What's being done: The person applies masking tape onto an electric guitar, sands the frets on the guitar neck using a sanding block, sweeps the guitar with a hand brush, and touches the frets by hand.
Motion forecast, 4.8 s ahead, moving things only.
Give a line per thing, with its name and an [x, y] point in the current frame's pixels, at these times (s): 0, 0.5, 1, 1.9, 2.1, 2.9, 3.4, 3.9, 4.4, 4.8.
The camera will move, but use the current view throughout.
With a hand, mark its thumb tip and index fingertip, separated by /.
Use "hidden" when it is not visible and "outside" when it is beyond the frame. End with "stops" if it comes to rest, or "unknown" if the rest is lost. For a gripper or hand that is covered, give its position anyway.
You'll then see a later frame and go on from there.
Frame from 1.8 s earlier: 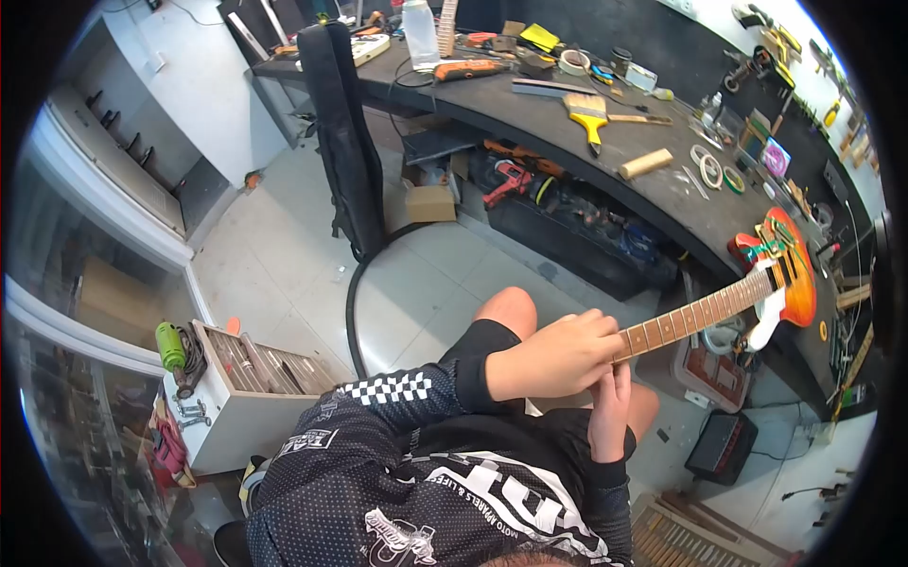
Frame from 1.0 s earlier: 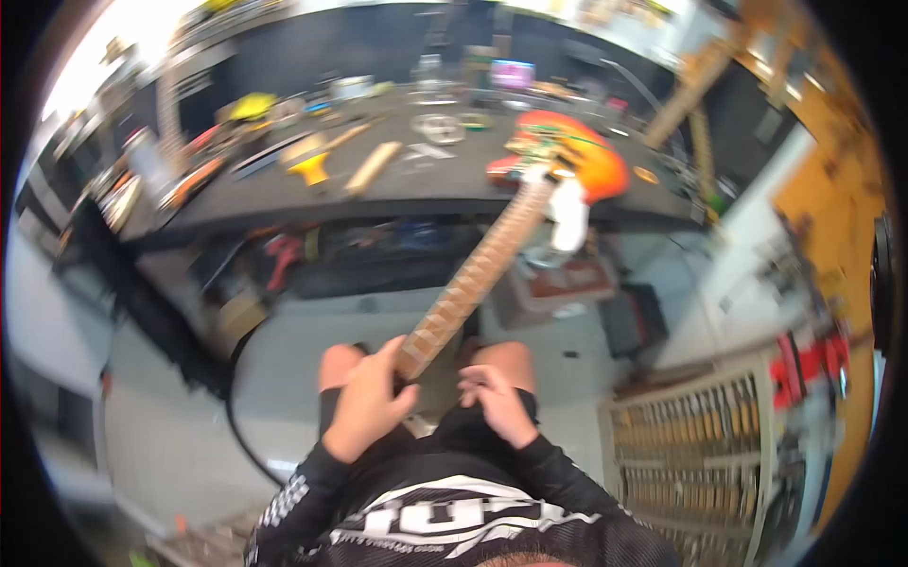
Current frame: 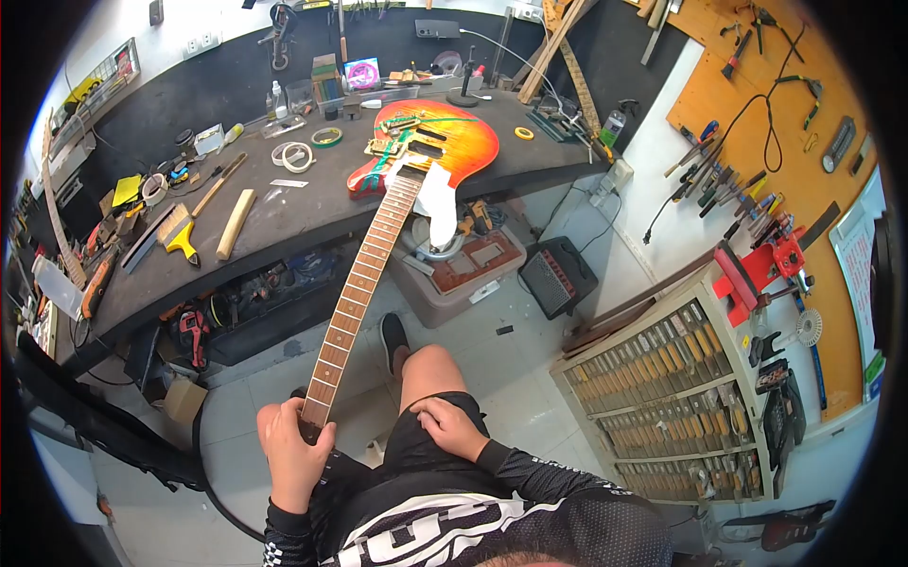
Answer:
orange sunburst electric guitar: [403, 191] [402, 192] [402, 191] [388, 205] [378, 211] [366, 227] stops
right hand: [423, 416]/[417, 411] [421, 415]/[414, 409] [423, 415]/[417, 410] [421, 415]/[415, 411] [420, 413]/[415, 411] [421, 413]/[414, 410] [422, 412]/[414, 409] [422, 412]/[416, 410] [422, 413]/[415, 410] [420, 394]/[414, 392]

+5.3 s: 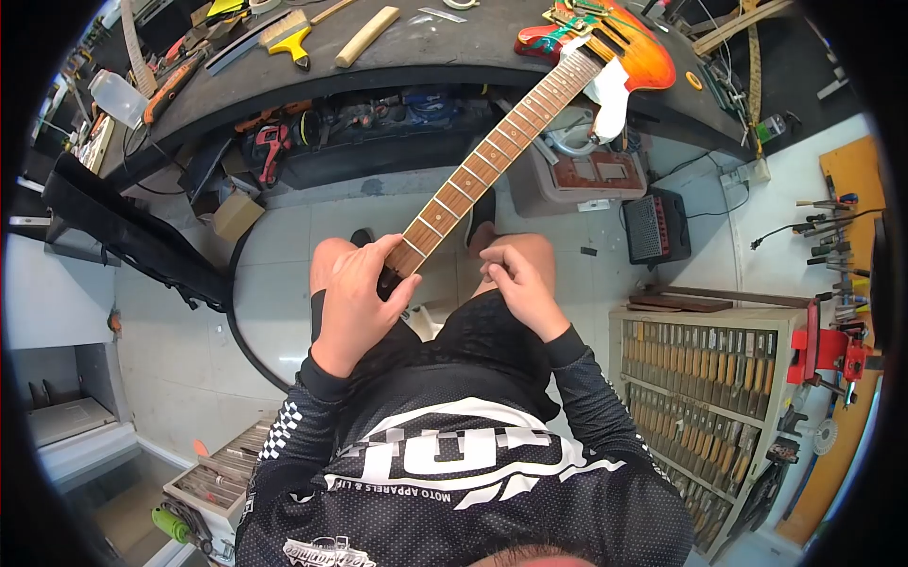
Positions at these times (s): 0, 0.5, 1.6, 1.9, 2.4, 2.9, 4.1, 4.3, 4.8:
orange sunburst electric guitar: [572, 75] [575, 71] [588, 98] [577, 75] [579, 65] [583, 64] [570, 227] [560, 223] [549, 215]
left hand: [415, 280]/[402, 239] [409, 275]/[397, 232] [378, 240]/[378, 197] [362, 224]/[360, 198] [360, 192]/[358, 150] [418, 149]/[414, 116] [381, 246]/[382, 227] [376, 257]/[384, 225] [303, 52]/[272, 58]
right hand: [492, 267]/[482, 259] [499, 274]/[493, 265] [541, 291]/[539, 294] [533, 255]/[530, 255] [625, 162]/[626, 170] [535, 78]/[539, 82] [497, 223]/[508, 226] [494, 222]/[506, 226] [493, 215]/[508, 215]

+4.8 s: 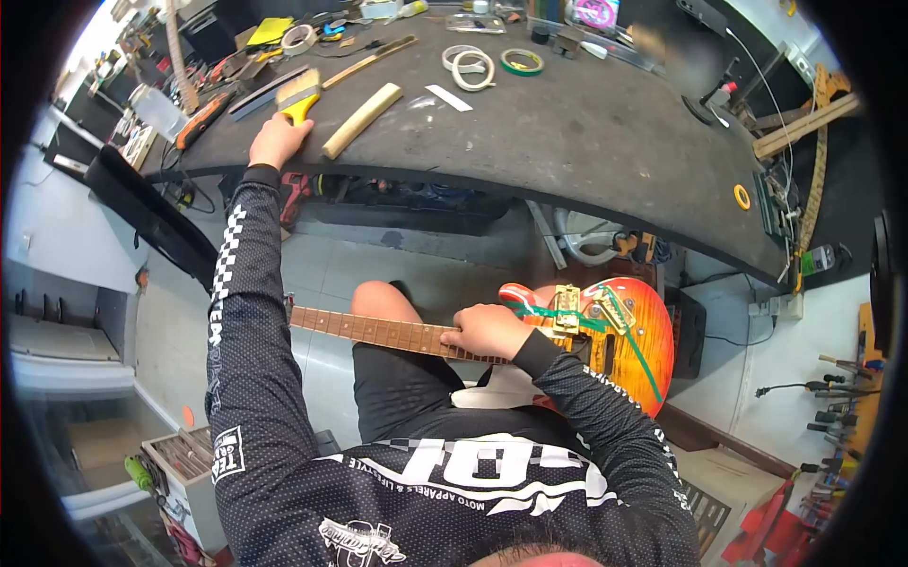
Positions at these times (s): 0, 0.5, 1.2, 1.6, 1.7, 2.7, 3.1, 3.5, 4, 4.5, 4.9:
yellow-handled paint brush: [297, 103] [403, 75] [650, 172] [389, 143] [471, 121] [650, 143] [467, 126] [702, 173] [393, 163] [341, 189] [343, 189]
long wooden sanding block: [362, 119] [362, 119] [354, 114] [311, 112] stops
thin flat metal strip: [448, 98] [448, 98] [448, 98] [448, 98] [448, 98] [414, 77] [401, 70] stops
left hand: [307, 123]/[283, 121] [364, 103]/[361, 108] [346, 131]/[332, 127] [249, 138]/[238, 127] [232, 163]/[221, 153] [448, 94]/[450, 83] [396, 78]/[398, 59] [253, 212]/[245, 202] [252, 271]/[241, 258] [255, 302]/[247, 290] [288, 288]/[282, 275]
right hand: [444, 340]/[467, 336] [513, 267]/[521, 216] [648, 176]/[655, 159] [388, 153]/[385, 127] [468, 134]/[465, 111] [648, 154]/[657, 134] [464, 138]/[456, 121] [690, 171]/[696, 149] [391, 170]/[384, 146] [364, 204]/[354, 181] [365, 192]/[351, 177]

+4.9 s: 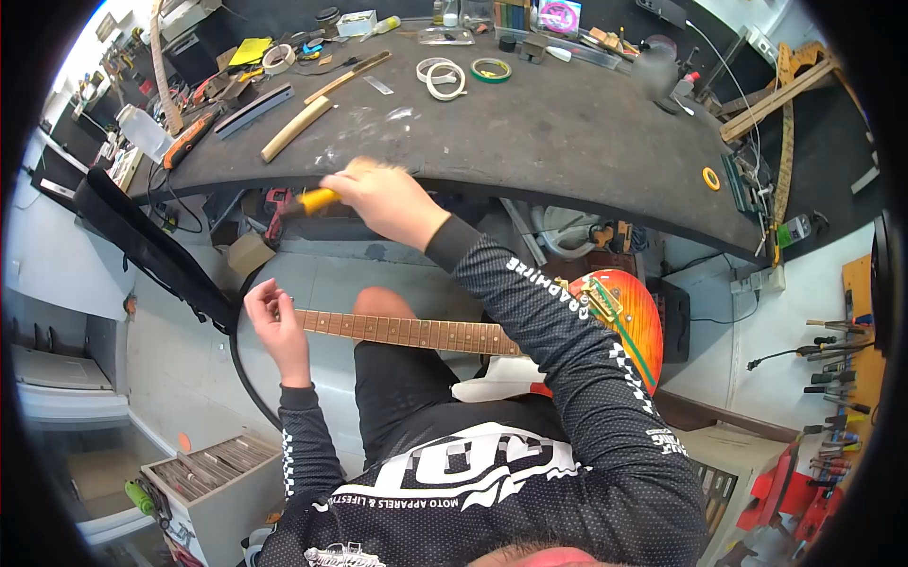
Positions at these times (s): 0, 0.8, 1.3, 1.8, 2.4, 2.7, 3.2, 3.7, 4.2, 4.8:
orange sunburst electric guitar: [502, 339] [502, 339] [502, 339] [502, 339] [502, 339] [502, 339] [502, 339] [502, 339] [493, 343] [483, 336]
yellow-handled paint brush: [335, 191] [341, 170] [508, 167] [298, 202] [595, 102] [651, 122] [670, 156] stops
long wooden sanding block: [295, 128] [295, 128] [295, 128] [295, 128] [296, 127] [301, 119] [201, 209] [212, 346] [230, 387] [227, 401]
left hand: [282, 295]/[275, 282] [292, 301]/[288, 288] [296, 312]/[292, 299] [326, 303]/[323, 290] [285, 138]/[271, 118] [297, 129]/[287, 124] [197, 215]/[209, 194] [200, 351]/[211, 327] [227, 394]/[226, 373] [225, 410]/[220, 394]
right hand: [353, 197]/[339, 183] [353, 182]/[345, 155] [504, 178]/[499, 153] [304, 204]/[284, 199] [599, 100]/[593, 76] [654, 111]/[656, 100] [675, 130]/[684, 116] [405, 311]/[403, 288] [418, 348]/[439, 359] [375, 325]/[395, 331]

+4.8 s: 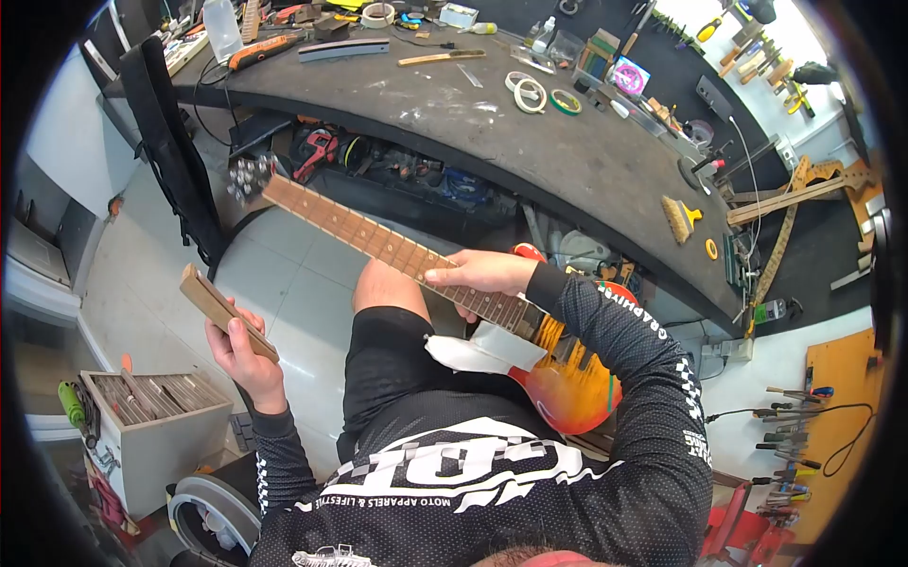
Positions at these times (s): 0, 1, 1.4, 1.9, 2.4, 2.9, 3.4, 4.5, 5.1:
orange sunburst electric guitar: [519, 315] [500, 202] [467, 184] [466, 183] [471, 140] [469, 149] [466, 147] [466, 148] [462, 139]
long wooden sanding block: [228, 313] [203, 309] [280, 310] hidden hidden hidden [271, 297] [268, 189] [371, 172]
left hand: [232, 319]/[228, 301] [204, 317]/[204, 291] [297, 315]/[289, 315] [357, 399]/[356, 399] [372, 320]/[370, 321] [323, 327]/[319, 326] [287, 297]/[282, 296] [275, 175]/[279, 174] [371, 170]/[372, 157]
right hand: [428, 276]/[435, 291] [503, 87]/[490, 113] [482, 81]/[469, 102] [477, 83]/[461, 107] [490, 50]/[474, 72] [481, 64]/[471, 82] [480, 65]/[470, 81] [494, 85]/[486, 88] [373, 184]/[372, 177]

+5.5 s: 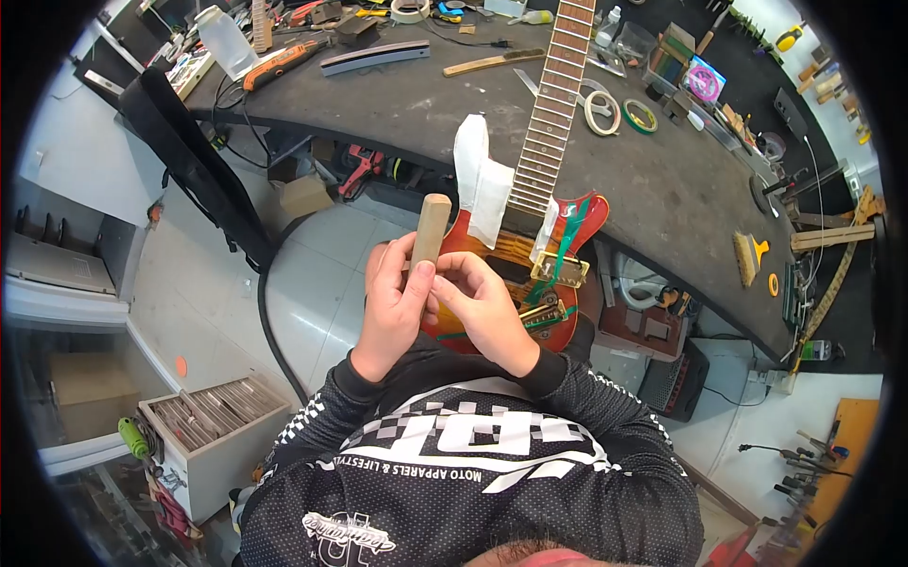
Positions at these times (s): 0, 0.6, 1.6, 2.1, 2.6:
long wooden sanding block: [424, 252] [416, 273] [432, 291] [442, 289] [444, 287]
left hand: [422, 262]/[426, 242] [412, 263]/[419, 249] [415, 277]/[434, 253] [431, 276]/[449, 251] [444, 291]/[453, 254]
right hand: [432, 278]/[431, 268] [421, 284]/[436, 285] [420, 362]/[452, 269] [434, 363]/[461, 269] [438, 355]/[460, 272]

